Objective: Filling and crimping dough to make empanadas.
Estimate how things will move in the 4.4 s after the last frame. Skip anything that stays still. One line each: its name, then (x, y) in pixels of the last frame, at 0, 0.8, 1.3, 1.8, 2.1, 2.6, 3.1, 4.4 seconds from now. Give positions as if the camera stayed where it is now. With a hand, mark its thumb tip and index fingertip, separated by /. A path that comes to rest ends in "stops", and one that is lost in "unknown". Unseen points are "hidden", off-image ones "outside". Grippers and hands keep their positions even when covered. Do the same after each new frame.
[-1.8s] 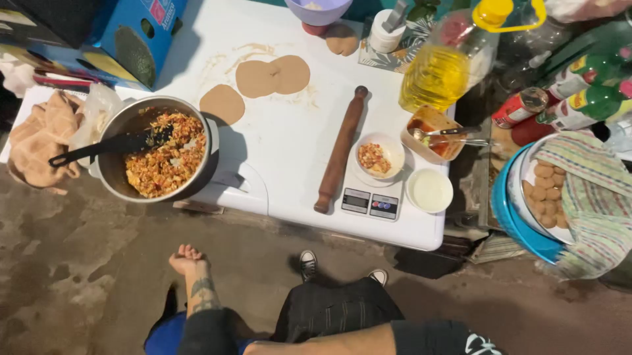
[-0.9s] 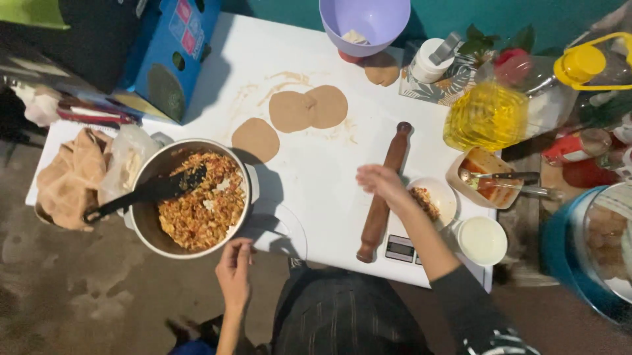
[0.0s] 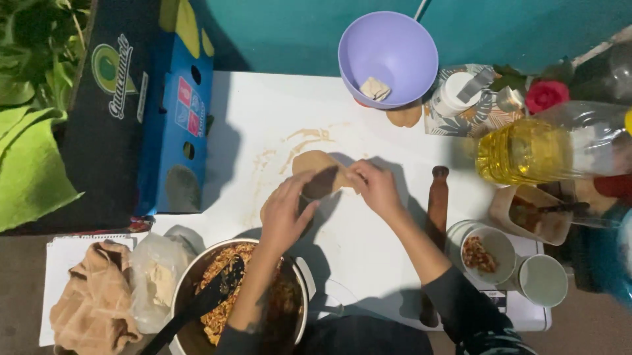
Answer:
round dough disc: (343, 176) (362, 158) (356, 154) (355, 154) (360, 145) (373, 160) (407, 212) (435, 286)
left hand: (317, 203)/(312, 173) (337, 153)/(337, 136) (315, 155)/(321, 152) (323, 163)/(322, 159) (322, 159)/(324, 156) (328, 167)/(336, 154) (371, 240)/(372, 212) (375, 259)/(365, 229)
right hand: (352, 172)/(355, 171) (348, 163)/(348, 152) (349, 173)/(343, 166) (342, 171)/(334, 158) (353, 183)/(344, 177) (359, 190)/(355, 185) (391, 207)/(385, 204) (399, 278)/(406, 257)

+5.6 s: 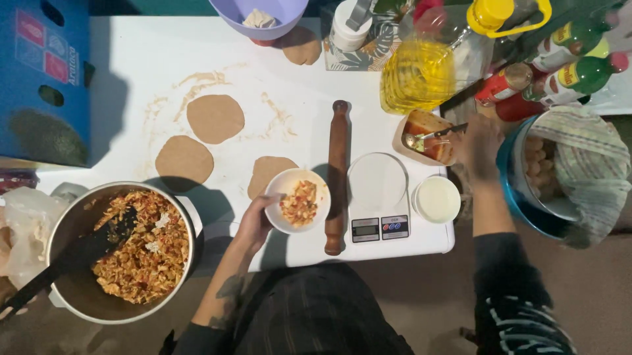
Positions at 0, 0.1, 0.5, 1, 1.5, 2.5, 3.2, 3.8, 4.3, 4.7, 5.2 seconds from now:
small white bowl: (297, 200) (284, 203) (260, 189) (255, 182) (271, 175) (283, 172) (279, 175) (278, 173) (262, 165) (258, 162) (277, 158)
metal spoon with black handle: (436, 134) (436, 133) (434, 140) (440, 147) (300, 176) (301, 180) (301, 188) (304, 184) (305, 186) (313, 194) (311, 192)
left hand: (272, 200)/(281, 187) (259, 204)/(268, 194) (235, 200)/(239, 178) (225, 185)/(232, 170) (241, 167)/(254, 152) (265, 167)/(274, 152) (259, 176)/(266, 158) (254, 181)/(264, 161) (238, 173)/(241, 152) (236, 171)/(236, 150) (263, 172)/(266, 150)
right hand: (452, 134)/(470, 115) (451, 137)/(463, 118) (446, 146)/(445, 130) (449, 168)/(453, 167) (318, 187)/(308, 177) (315, 189)/(310, 182) (317, 198)/(309, 190) (320, 196)/(317, 190) (321, 203)/(318, 195) (326, 213)/(325, 204) (323, 206)/(322, 197)

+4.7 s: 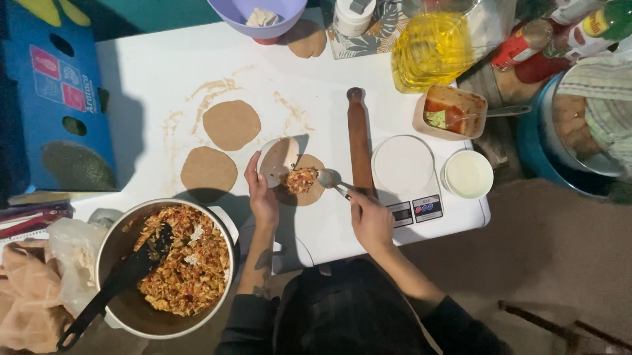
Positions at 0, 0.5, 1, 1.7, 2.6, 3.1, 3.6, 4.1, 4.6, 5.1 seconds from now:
small white bowl: (278, 162) (296, 154) (303, 161) (282, 162) (283, 168) (254, 164) (234, 173) (241, 180) (211, 199) (163, 252)
metal spoon with black handle: (336, 185) (333, 183) (331, 186) (317, 183) (320, 183) (322, 173) (323, 179) (291, 202) (237, 196) (172, 246)
left hand: (259, 173)/(254, 153) (286, 170)/(285, 148) (305, 182)/(300, 161) (290, 184)/(271, 162) (273, 185)/(259, 165) (239, 186)/(224, 167) (211, 199)/(208, 178) (215, 204)/(212, 185) (184, 224)/(185, 200) (156, 289)/(146, 262)
right hand: (352, 201)/(350, 193) (349, 195)/(346, 187) (344, 197)/(342, 189) (337, 198)/(334, 188) (350, 202)/(337, 188) (348, 186)/(334, 177) (346, 194)/(337, 185) (328, 201)/(311, 192) (289, 199)/(262, 191) (205, 233)/(182, 235)

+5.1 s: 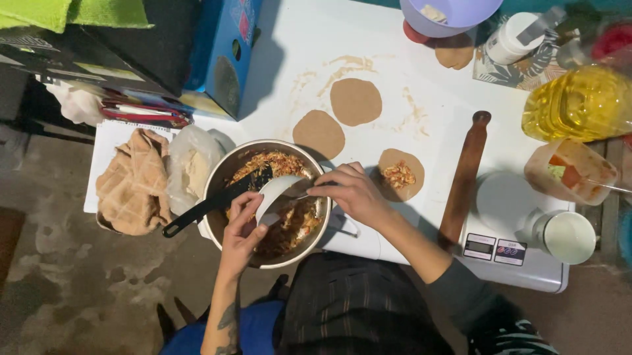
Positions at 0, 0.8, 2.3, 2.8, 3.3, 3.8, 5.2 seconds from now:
small white bowl: (280, 197) (285, 191) (511, 220) (538, 204) (541, 204) (552, 207) (552, 207)
metal spoon with black handle: (298, 196) (310, 187) (536, 237) (583, 270) (535, 285) (514, 272) (332, 215)
left hand: (266, 227)/(262, 200) (250, 205)/(264, 192) (475, 205)/(470, 198) (513, 186)/(510, 182) (521, 186)/(510, 179) (448, 210)/(449, 207) (209, 236)/(225, 233)
right hand: (329, 196)/(313, 190) (329, 190)/(325, 180) (569, 269)/(552, 273) (563, 284)/(561, 294) (546, 284)/(552, 268) (532, 282)/(534, 275) (342, 215)/(337, 218)

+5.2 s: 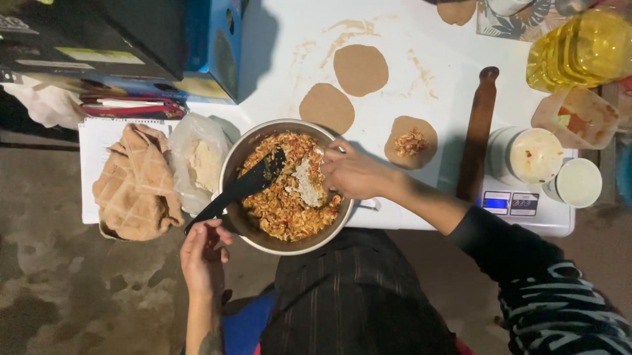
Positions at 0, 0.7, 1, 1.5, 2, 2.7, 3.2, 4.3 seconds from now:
metal spoon with black handle: (327, 192) (320, 185) (330, 178) (333, 197) (338, 183) (531, 175) (578, 181) (511, 155)
left hand: (201, 228)/(217, 223) (194, 213)/(214, 207) (201, 212)/(213, 207) (191, 218)/(206, 211) (202, 219)/(220, 210) (341, 200)/(357, 205) (378, 205)/(391, 212) (254, 228)/(276, 226)
right hand: (338, 191)/(333, 195) (332, 180)/(326, 178) (339, 176)/(326, 175) (344, 193)/(332, 198) (349, 179)/(343, 176) (559, 190)/(553, 182) (585, 207)/(589, 195) (527, 182)/(526, 171)

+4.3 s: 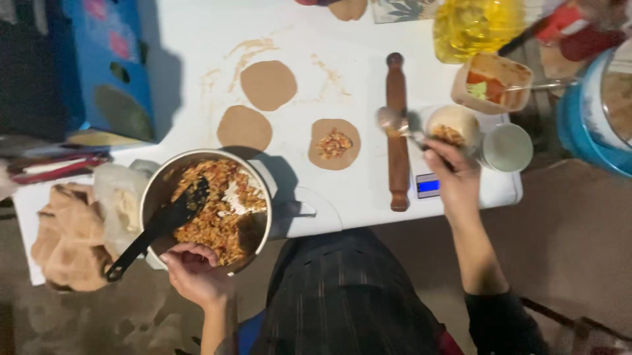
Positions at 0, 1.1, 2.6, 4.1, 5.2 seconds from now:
metal spoon with black handle: (407, 130) (233, 199) (437, 136) (517, 124) (247, 203)
left hand: (161, 255)/(191, 247) (82, 307)/(113, 287) (186, 235)/(216, 228) (216, 240)/(241, 231) (140, 228)/(172, 224)
right hand: (426, 154)/(425, 142) (243, 189)/(234, 189) (470, 150)/(469, 142) (534, 145)/(534, 137) (273, 214)/(263, 205)

